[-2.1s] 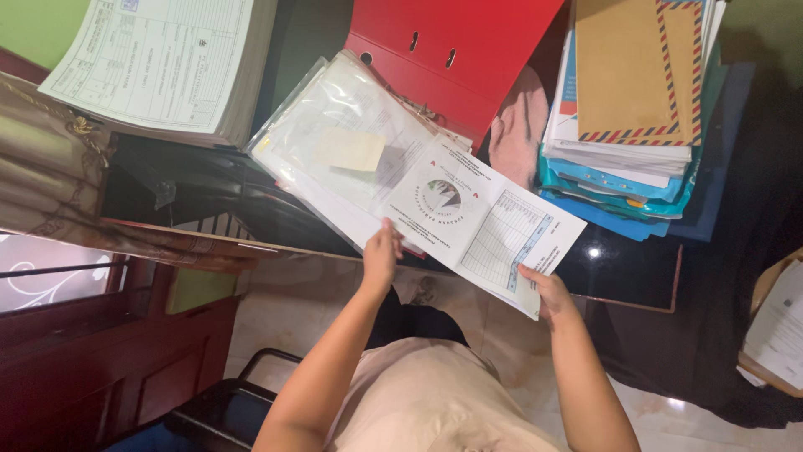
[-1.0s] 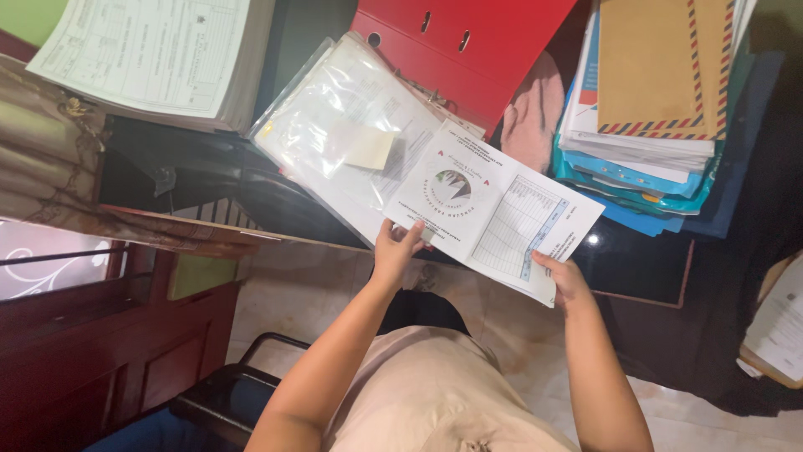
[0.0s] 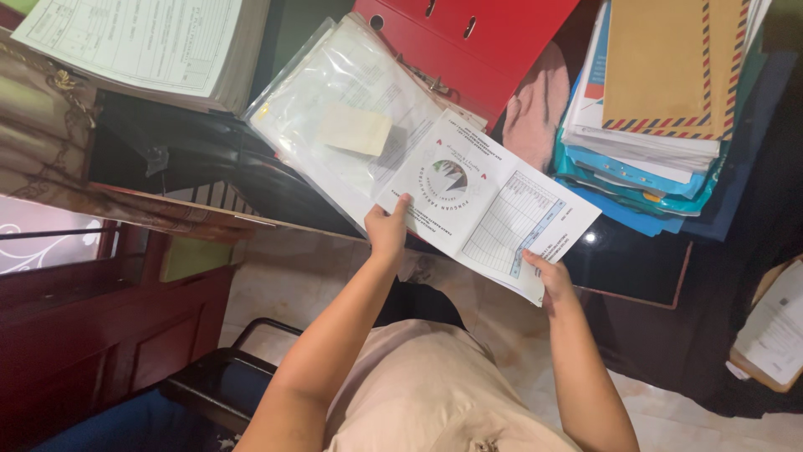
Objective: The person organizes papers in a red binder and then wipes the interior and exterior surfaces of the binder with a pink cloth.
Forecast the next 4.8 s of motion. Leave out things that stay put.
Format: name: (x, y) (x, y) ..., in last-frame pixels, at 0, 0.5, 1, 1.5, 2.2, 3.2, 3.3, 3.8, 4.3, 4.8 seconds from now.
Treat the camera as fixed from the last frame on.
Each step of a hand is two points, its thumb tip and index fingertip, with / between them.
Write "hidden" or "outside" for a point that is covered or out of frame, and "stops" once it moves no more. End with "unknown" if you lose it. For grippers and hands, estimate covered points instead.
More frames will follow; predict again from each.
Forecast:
white printed sheet with round logo and table: (486, 205) (475, 193) (483, 209) (476, 199) (433, 170) (389, 137) (386, 138) (376, 132) (369, 126) (370, 114)
left hand: (404, 198)/(403, 203) (406, 198)/(405, 201) (415, 191)/(406, 187) (418, 191)/(405, 190) (417, 191)/(408, 192) (421, 187)/(417, 191) (415, 189)/(413, 192) (417, 189)/(414, 192) (417, 188)/(414, 192) (414, 223)/(406, 217)
right hand: (527, 254)/(523, 243) (518, 240)/(514, 230) (522, 261)/(515, 252) (514, 248)/(509, 237) (497, 206)/(489, 200) (456, 170)/(447, 161) (461, 170)/(449, 163) (461, 179)/(460, 178) (451, 170)/(451, 170) (457, 168)/(458, 163)

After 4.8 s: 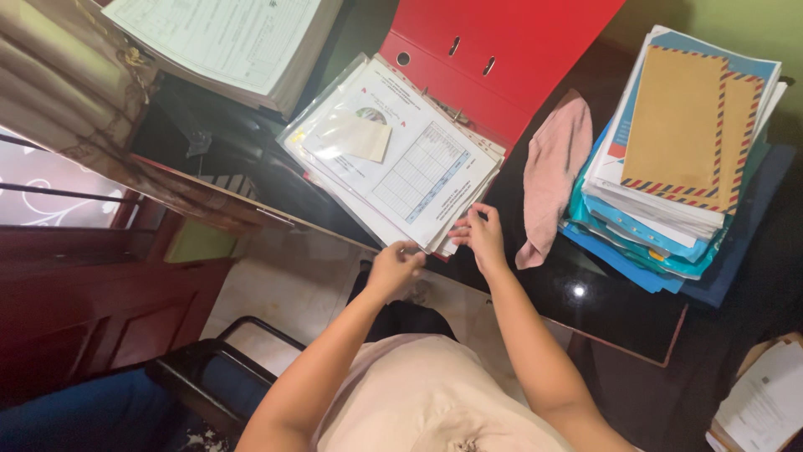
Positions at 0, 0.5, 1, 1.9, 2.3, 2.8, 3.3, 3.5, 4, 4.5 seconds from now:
white printed sheet with round logo and table: (399, 151) (389, 137) (389, 137) (410, 167) (400, 158) stops
clear plastic folder of letters: (361, 213) (361, 213) (361, 213) (358, 226) (375, 267) (486, 364) (571, 332) (608, 255) (666, 170) (676, 198)
left hand: (422, 257)/(416, 249) (343, 114)/(321, 90) (341, 136)/(328, 102) (309, 162)/(313, 162) (310, 263)/(304, 240) (389, 380)/(387, 339) (474, 339)/(474, 294) (501, 285)/(498, 244) (532, 181)/(527, 174) (456, 241)/(484, 190)
right hand: (471, 212)/(472, 208) (433, 180)/(450, 158) (425, 184)/(450, 162) (394, 219)/(404, 198) (465, 291)/(491, 282) (577, 428)/(587, 411) (570, 396)/(617, 377) (614, 324)/(666, 306) (720, 191)/(757, 176) (582, 226)/(602, 213)

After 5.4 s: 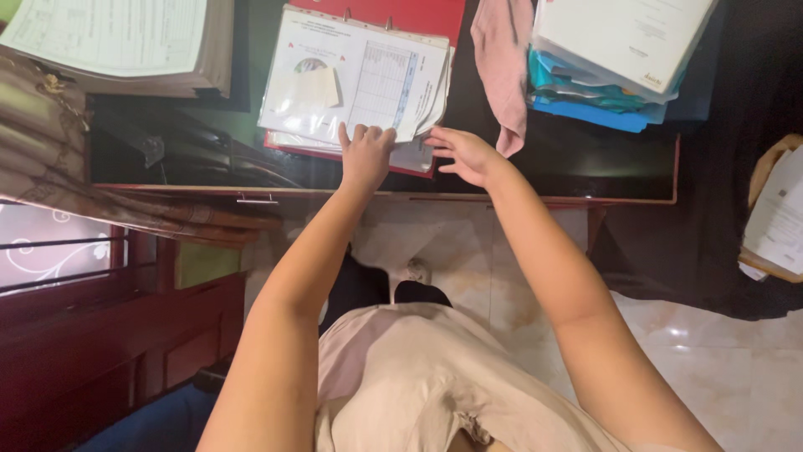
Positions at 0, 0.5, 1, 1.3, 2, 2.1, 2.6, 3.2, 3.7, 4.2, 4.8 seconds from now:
white printed sheet with round logo and table: (351, 78) (365, 83) (365, 83) (365, 83) (347, 111) (346, 116) (312, 113) (313, 116) (313, 116) (293, 127) (252, 169)
red lever arch binder: (366, 50) (366, 50) (366, 50) (366, 50) (371, 34) (373, 33) (353, 36) (349, 41) (349, 41) (350, 71) (349, 144)
pink cloth: (502, 69) (510, 38) (486, 38) (349, 16) (425, 36) (428, 48) outside outside outside (296, 2) (320, 82)
left hand: (387, 148)/(389, 134) (372, 136)/(371, 108) (300, 97)/(291, 72) (278, 75)/(263, 54) (277, 44)/(261, 30) (277, 48)/(262, 37) (268, 55)/(243, 30) (314, 75)/(305, 61) (310, 76)/(302, 62) (308, 94)/(308, 76) (263, 144)/(256, 118)
right hand: (439, 128)/(426, 132) (505, 132)/(531, 105) (525, 81)/(525, 67) (370, 55)/(393, 35) (449, 73)/(458, 71) (450, 75)/(458, 74) (432, 20)/(438, 5) (282, 43)/(259, 43) (310, 49)/(291, 55) (321, 57)/(305, 62) (312, 111)/(299, 109)

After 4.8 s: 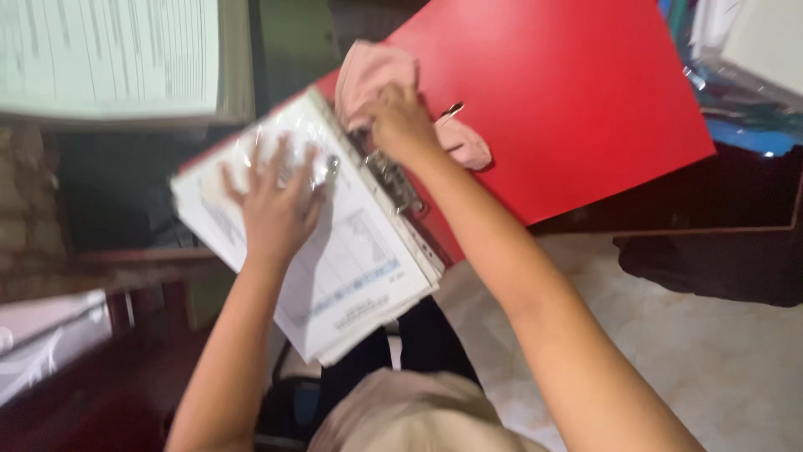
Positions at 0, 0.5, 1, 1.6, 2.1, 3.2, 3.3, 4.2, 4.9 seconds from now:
white printed sheet with round logo and table: (314, 226) (299, 234) (299, 244) (309, 244) (288, 240) stops
red lever arch binder: (420, 163) (442, 184) (447, 196) (448, 205) (438, 188) stops
pink cloth: (395, 94) (426, 153) (428, 154) (431, 167) (445, 166) (455, 141) (440, 157) (446, 242) (433, 217)
left hand: (324, 189)/(311, 156) (267, 298)/(242, 292) (266, 304)/(240, 295) (262, 296)/(216, 290) (418, 219)/(411, 201) (390, 218)/(395, 196) (391, 220)/(395, 197) (386, 215)/(385, 202) (387, 218)/(382, 205)
right hand: (370, 125)/(352, 123) (420, 126)/(408, 119) (414, 167)/(394, 167) (422, 178)/(401, 177) (443, 171)/(424, 166) (452, 147)/(428, 144) (444, 158)/(419, 157) (444, 220)/(427, 210) (406, 208)/(406, 178)

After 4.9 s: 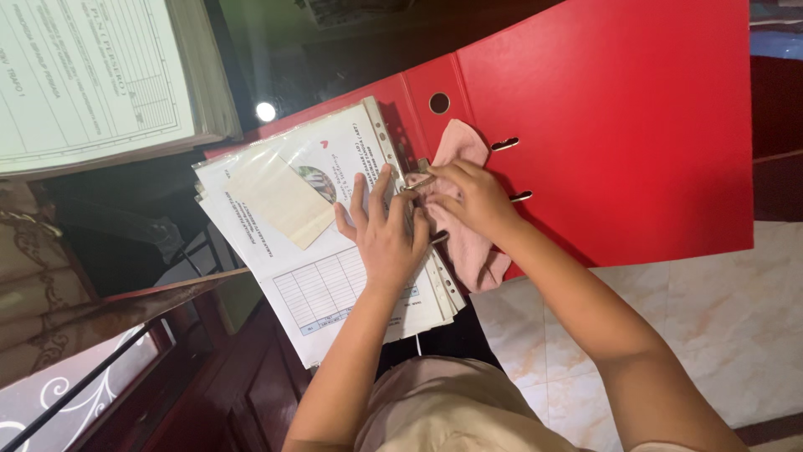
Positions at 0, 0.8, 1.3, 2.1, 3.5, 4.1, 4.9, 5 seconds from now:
pink cloth: (464, 207) (451, 148) (367, 81) (406, 99) (547, 332) (487, 166) (608, 107) (646, 115)
left hand: (419, 214)/(413, 201) (419, 215)/(415, 202) (411, 218)/(409, 200) (414, 219)/(409, 200) (423, 221)/(420, 209) (439, 201)/(437, 177) (451, 192)/(452, 186) (451, 190)/(455, 182)
right hand: (435, 200)/(433, 170) (474, 160)/(448, 143) (383, 105)/(353, 78) (394, 117)/(375, 100) (576, 329)/(570, 316) (439, 185)/(425, 154) (554, 88)/(583, 49) (595, 85)/(632, 46)

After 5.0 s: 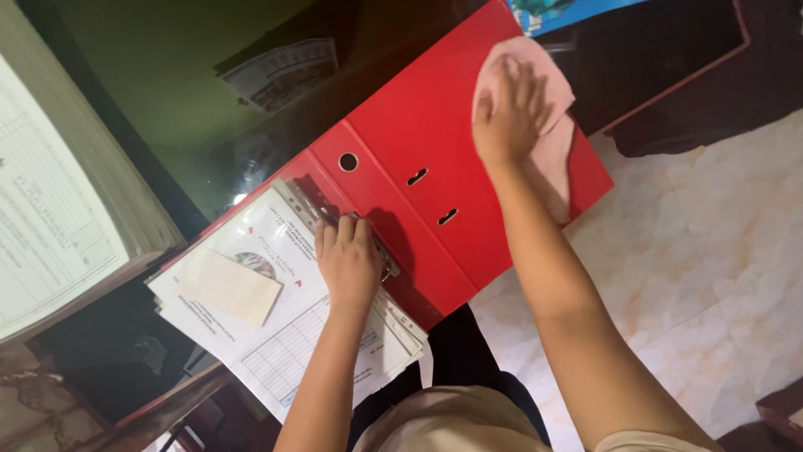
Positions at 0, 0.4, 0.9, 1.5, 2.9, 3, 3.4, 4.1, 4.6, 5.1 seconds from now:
white printed sheet with round logo and table: (279, 310) (279, 310) (279, 310) (279, 310) (321, 341) stops
red lever arch binder: (393, 220) (393, 220) (393, 220) (393, 220) (407, 235) (406, 233) (398, 225) stops
pink cloth: (527, 116) (446, 130) (571, 177) (539, 201) (494, 249) (495, 250) (464, 268) (456, 263) (473, 269) (579, 340)
left hand: (365, 233)/(367, 225) (370, 242)/(372, 235) (352, 242)/(363, 222) (359, 240)/(365, 232) (450, 354)/(437, 343) (446, 348)/(432, 336) (449, 342)/(418, 331) (451, 336)/(422, 329) (453, 330)/(426, 327) (560, 353)/(538, 326)
right hand: (476, 101)/(492, 63) (392, 150)/(374, 127) (537, 163)/(557, 132) (501, 216)/(509, 193) (469, 260)/(460, 250) (470, 260)/(460, 247) (423, 294)/(403, 281) (450, 294)/(409, 278) (458, 294)/(434, 283) (590, 291)/(540, 286)

